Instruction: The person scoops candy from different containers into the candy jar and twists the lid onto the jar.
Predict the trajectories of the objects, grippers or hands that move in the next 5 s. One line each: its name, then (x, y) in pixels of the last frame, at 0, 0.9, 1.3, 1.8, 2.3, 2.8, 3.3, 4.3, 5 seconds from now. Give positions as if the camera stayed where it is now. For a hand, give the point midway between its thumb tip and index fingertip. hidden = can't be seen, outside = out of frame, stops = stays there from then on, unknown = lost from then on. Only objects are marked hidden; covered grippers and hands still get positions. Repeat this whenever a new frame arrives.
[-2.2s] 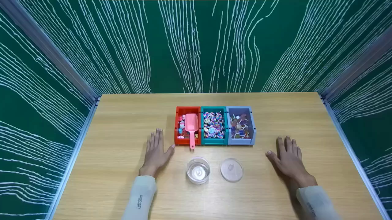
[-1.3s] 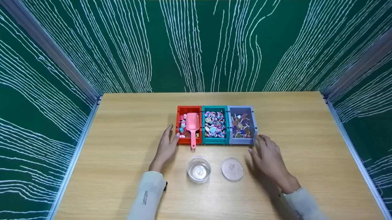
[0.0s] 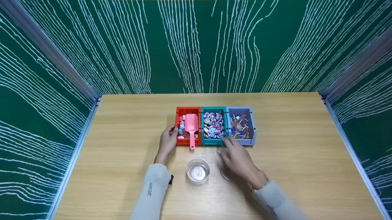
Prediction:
right hand: (227, 143) (222, 143) (217, 143) (213, 143) (208, 143) (205, 144) (201, 144) (199, 139) (198, 136)

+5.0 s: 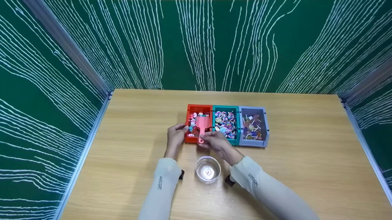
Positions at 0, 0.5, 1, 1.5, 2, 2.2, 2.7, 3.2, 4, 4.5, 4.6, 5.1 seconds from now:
pink plastic scoop: (202, 126) (201, 128) (200, 132) (200, 134) (199, 135) (200, 136) (197, 135) (197, 133) (196, 130) stops

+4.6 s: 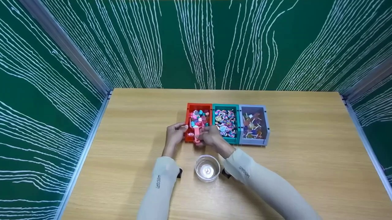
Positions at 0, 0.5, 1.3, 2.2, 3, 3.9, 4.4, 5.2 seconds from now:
pink plastic scoop: (197, 128) (198, 128) (200, 129) (201, 127) (202, 126) stops
right hand: (205, 134) (207, 135) (209, 138) (212, 136) (213, 135) (213, 136) (213, 135) (216, 136)

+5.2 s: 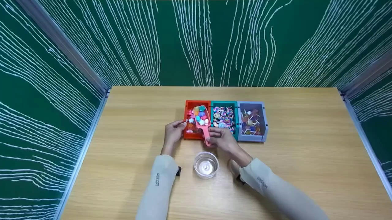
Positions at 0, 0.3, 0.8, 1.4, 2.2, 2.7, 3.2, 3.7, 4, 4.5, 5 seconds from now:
pink plastic scoop: (203, 124) (206, 126) (213, 130) (219, 136) (224, 148) (226, 155) (225, 159) (225, 162) (226, 165) (225, 168) (223, 170)
scoopful of colorful candies: (201, 116) (203, 118) (210, 122) (215, 128) (220, 139) (221, 146) (221, 150) (220, 154) (220, 157) (218, 160) (217, 162)
left hand: (193, 121) (193, 121) (193, 121) (193, 121) (193, 121) (193, 122) (194, 128) (209, 149) (213, 159) stops
right hand: (215, 133) (218, 136) (226, 140) (233, 146) (239, 158) (241, 165) (241, 170) (242, 173) (242, 175) stops

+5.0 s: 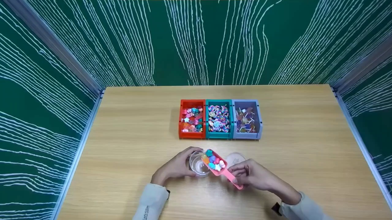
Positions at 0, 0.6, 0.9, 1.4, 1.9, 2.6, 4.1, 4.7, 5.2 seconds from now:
pink plastic scoop: (219, 167) (218, 167) (218, 166) (217, 166) (216, 166) (217, 166) (217, 143) (210, 135) (205, 133)
scoopful of colorful candies: (213, 161) (212, 161) (211, 161) (209, 161) (206, 162) (200, 165) stops
left hand: (209, 161) (210, 161) (210, 161) (210, 161) (210, 161) (210, 161) (196, 135) (187, 119) (188, 120)
right hand: (238, 175) (237, 173) (237, 172) (235, 171) (235, 171) (235, 171) (233, 152) (225, 145) (219, 142)

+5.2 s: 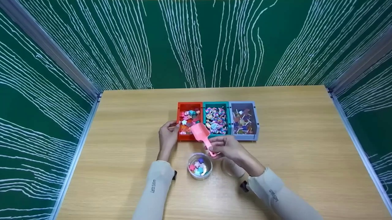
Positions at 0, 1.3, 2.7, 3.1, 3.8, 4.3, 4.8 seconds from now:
pink plastic scoop: (202, 136) (198, 134) (192, 134) (191, 131) (190, 126) stops
right hand: (217, 144) (212, 141) (203, 135) (201, 131) stops

